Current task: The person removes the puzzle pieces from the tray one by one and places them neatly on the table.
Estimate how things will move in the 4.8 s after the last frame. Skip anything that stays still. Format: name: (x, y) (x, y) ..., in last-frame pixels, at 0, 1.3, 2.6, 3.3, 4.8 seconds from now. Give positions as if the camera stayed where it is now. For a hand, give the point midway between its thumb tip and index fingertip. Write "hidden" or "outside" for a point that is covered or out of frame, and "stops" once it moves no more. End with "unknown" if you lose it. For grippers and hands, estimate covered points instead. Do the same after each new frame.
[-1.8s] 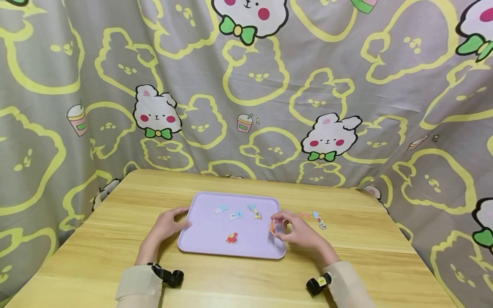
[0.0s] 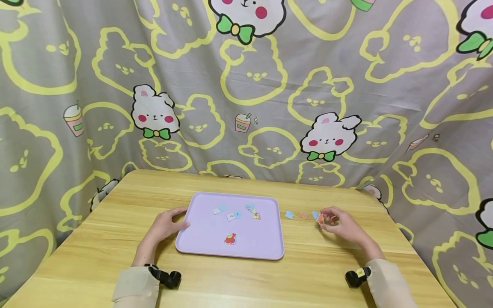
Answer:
orange puzzle piece: (320, 219) (332, 222) stops
right hand: (323, 221) (335, 224) (331, 222) (311, 217) (259, 212)

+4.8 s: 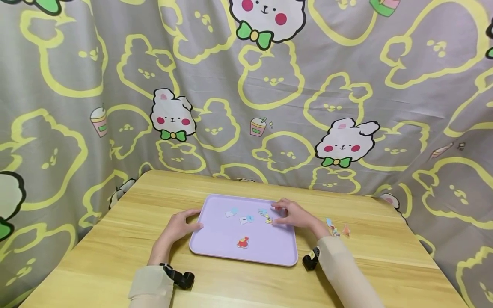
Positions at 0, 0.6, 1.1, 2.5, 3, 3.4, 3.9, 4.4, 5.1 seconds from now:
blue and yellow puzzle piece: (266, 216) (265, 215) (267, 216) (279, 220) (287, 225) (294, 229) (301, 233) (306, 235) (306, 237)
right hand: (272, 216) (267, 218) (268, 220) (280, 225) (289, 228) (296, 233) (304, 239) (309, 242) (308, 243)

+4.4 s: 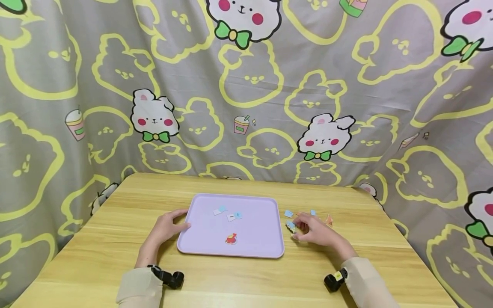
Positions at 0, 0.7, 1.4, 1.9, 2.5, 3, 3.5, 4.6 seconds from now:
right hand: (294, 233) (293, 235) (290, 230) (275, 231) (253, 234) (238, 240) (231, 245) (233, 243)

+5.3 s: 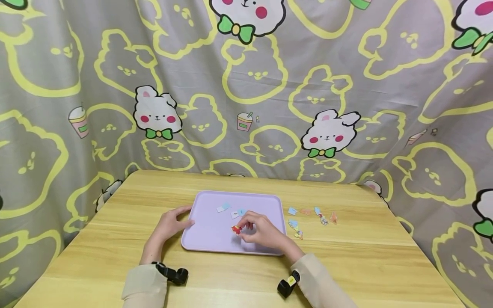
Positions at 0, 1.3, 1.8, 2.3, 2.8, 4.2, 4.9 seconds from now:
red puzzle piece: (236, 230) (260, 226) (274, 223) (290, 222) (302, 222) (308, 227) (307, 227)
right hand: (239, 235) (263, 231) (276, 229) (290, 227) (304, 227) (312, 231) (310, 229)

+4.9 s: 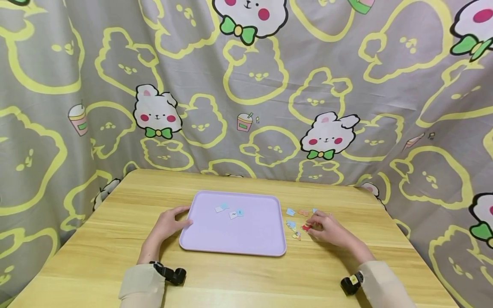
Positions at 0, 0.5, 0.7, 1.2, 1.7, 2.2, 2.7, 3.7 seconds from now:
right hand: (309, 230) (292, 223) (283, 220) (260, 215) (244, 217) (237, 221) (236, 219) (236, 217)

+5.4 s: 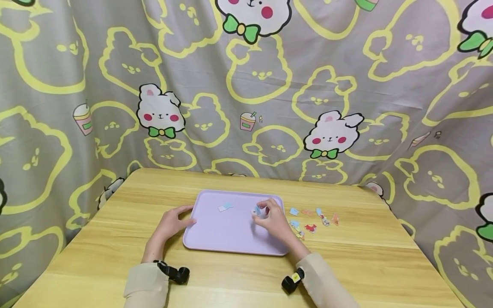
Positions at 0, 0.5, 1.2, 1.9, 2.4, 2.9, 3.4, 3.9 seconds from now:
blue and white puzzle piece: (257, 211) (270, 214) (289, 217) (309, 222) (319, 226) (326, 228) (326, 233) (326, 235)
right hand: (255, 213) (270, 215) (289, 219) (308, 223) (321, 226) (328, 230) (326, 234) (327, 237)

